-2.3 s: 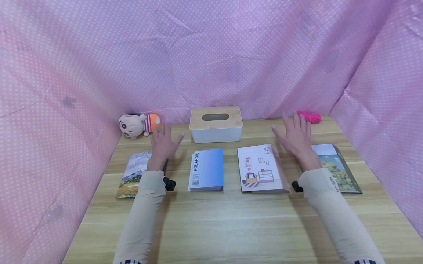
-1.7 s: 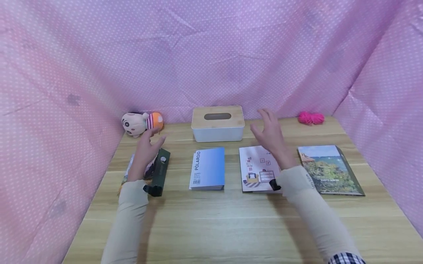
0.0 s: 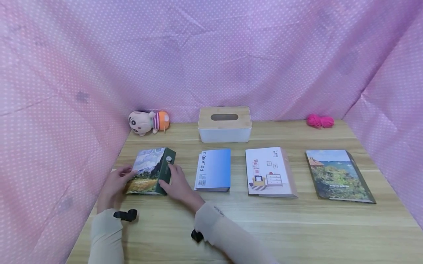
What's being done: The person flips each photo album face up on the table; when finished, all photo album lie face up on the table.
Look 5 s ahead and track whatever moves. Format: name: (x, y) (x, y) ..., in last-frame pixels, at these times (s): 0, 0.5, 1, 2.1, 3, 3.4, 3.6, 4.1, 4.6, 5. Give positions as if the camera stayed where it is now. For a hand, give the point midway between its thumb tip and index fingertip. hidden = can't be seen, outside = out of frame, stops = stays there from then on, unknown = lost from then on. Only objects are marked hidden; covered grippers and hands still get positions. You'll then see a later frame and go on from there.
wheat field painting photo album: (151, 171) (152, 171) (155, 169) (158, 163) (146, 163) (147, 167) (147, 168) stops
left hand: (130, 169) (134, 169) (140, 169) (147, 154) (132, 157) (127, 162) (127, 165) (127, 167) (124, 166) (123, 157)
right hand: (160, 172) (158, 173) (158, 168) (161, 155) (152, 173) (154, 175) (155, 175) (154, 177) (157, 170) (181, 154)

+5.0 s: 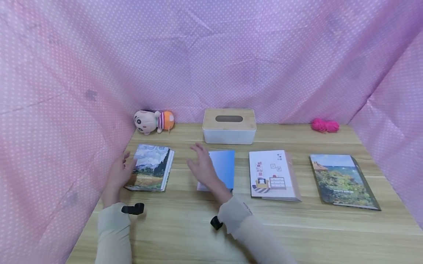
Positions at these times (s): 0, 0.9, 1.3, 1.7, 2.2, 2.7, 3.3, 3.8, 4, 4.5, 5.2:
blue Polaroid photo album: (217, 171) (217, 171) (217, 171) (217, 171) (218, 170) (222, 167) (222, 165) (214, 163) (211, 164) (203, 167) (199, 170)
left hand: (128, 155) (193, 160) (204, 166) (205, 166) (206, 167) (213, 164) (213, 159) (206, 150) (204, 150) (196, 153) (187, 160)
right hand: (186, 153) (229, 157) (229, 161) (230, 162) (230, 159) (230, 152) (227, 153) (219, 153) (218, 155) (209, 164) (210, 168)

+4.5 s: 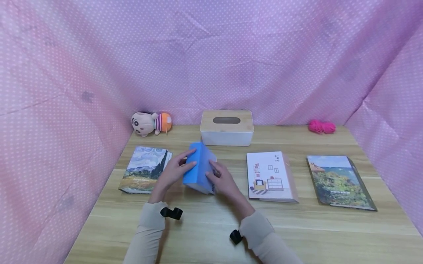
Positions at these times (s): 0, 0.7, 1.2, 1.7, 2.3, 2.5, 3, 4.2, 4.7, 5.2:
left hand: (194, 155) (184, 162) (184, 163) (183, 164) (188, 157) (200, 157) (235, 168) (253, 173) (257, 174) (263, 172)
right hand: (206, 166) (207, 170) (208, 170) (206, 170) (220, 164) (234, 160) (266, 164) (288, 173) (286, 168) (284, 163)

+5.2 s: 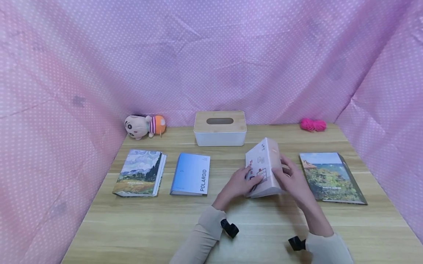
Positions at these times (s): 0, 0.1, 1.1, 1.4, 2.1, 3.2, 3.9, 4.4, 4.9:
white and pink cartoon photo album: (264, 168) (264, 168) (247, 166) (243, 167) (246, 171) (247, 174) stops
left hand: (257, 170) (257, 170) (244, 157) (241, 157) (233, 163) (229, 168) (226, 169) (236, 162) (270, 164)
right hand: (276, 161) (275, 161) (254, 165) (251, 170) (256, 173) (259, 175) (257, 176) (271, 177) (315, 173)

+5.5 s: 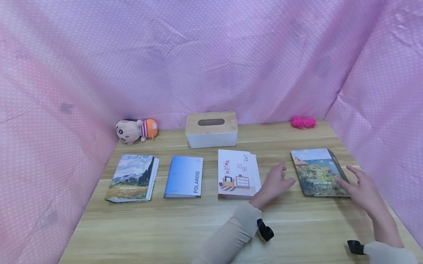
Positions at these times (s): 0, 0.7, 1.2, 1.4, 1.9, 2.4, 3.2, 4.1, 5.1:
green seaside painting photo album: (321, 172) (321, 172) (322, 172) (323, 171) (324, 169) (327, 168) (317, 166) (297, 167) (305, 173)
left hand: (292, 171) (306, 179) (305, 180) (306, 180) (310, 180) (315, 181) (312, 164) (296, 162) (293, 171)
right hand: (344, 172) (340, 174) (342, 171) (343, 170) (345, 168) (349, 167) (333, 163) (311, 172) (319, 172)

